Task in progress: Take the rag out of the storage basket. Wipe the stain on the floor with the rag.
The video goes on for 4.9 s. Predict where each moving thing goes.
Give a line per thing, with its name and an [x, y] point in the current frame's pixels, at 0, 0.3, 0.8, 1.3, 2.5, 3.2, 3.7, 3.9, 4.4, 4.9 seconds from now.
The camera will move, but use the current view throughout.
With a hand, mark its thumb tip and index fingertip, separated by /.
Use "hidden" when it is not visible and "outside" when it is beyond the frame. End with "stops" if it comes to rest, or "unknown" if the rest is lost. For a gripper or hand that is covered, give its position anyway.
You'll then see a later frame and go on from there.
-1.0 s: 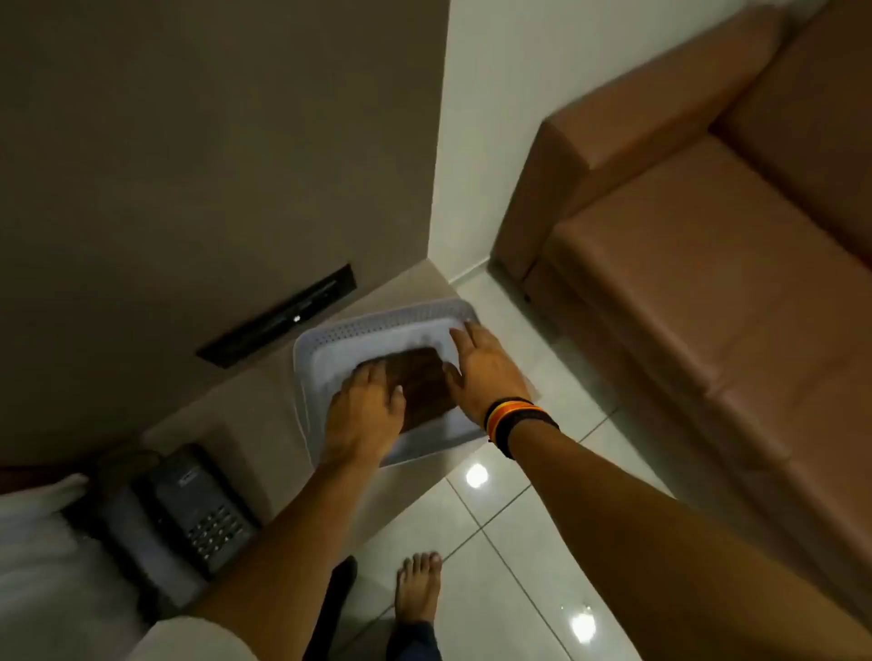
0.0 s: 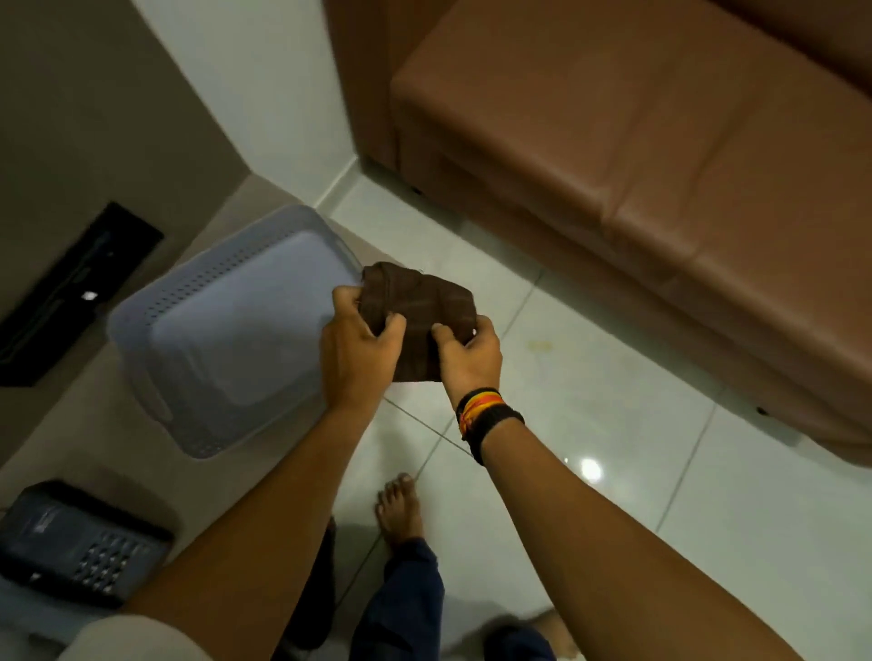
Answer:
dark brown folded rag: [417, 320] [547, 471] [552, 492] [529, 427] [546, 424] [555, 352] [551, 355] [515, 383] [529, 402] [485, 400]
left hand: [397, 313]/[371, 300] [536, 460]/[523, 452] [518, 491]/[494, 440] [487, 449]/[465, 373] [501, 418]/[474, 348] [492, 415]/[476, 345] [491, 415]/[476, 345] [495, 414]/[477, 345] [496, 419]/[479, 347] [455, 459]/[443, 380]
right hand: [440, 324]/[448, 322] [564, 480]/[568, 471] [566, 495]/[595, 500] [509, 416]/[535, 403] [533, 418]/[544, 396] [541, 342]/[561, 329] [536, 345]/[554, 331] [500, 386]/[505, 362] [515, 396]/[526, 375] [467, 402]/[471, 377]

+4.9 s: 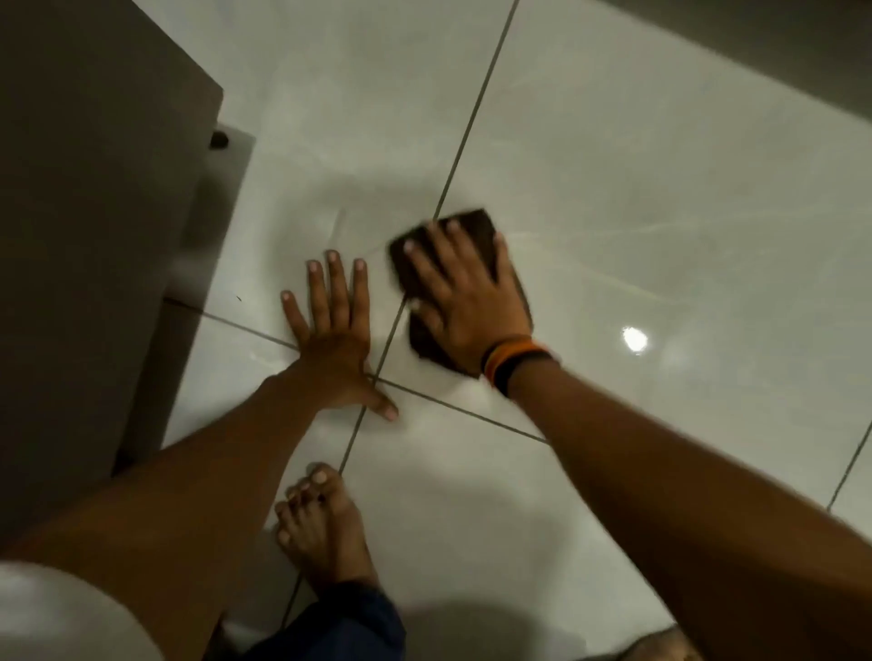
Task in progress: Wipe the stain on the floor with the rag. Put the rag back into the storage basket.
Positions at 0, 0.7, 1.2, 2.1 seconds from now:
dark brown folded rag: [456, 289] [479, 379] outside hidden
left hand: [407, 428]/[352, 264] [406, 387]/[362, 282] [536, 645]/[423, 470] unknown
right hand: [418, 300]/[418, 245] [509, 369]/[530, 329] outside/[613, 605] unknown

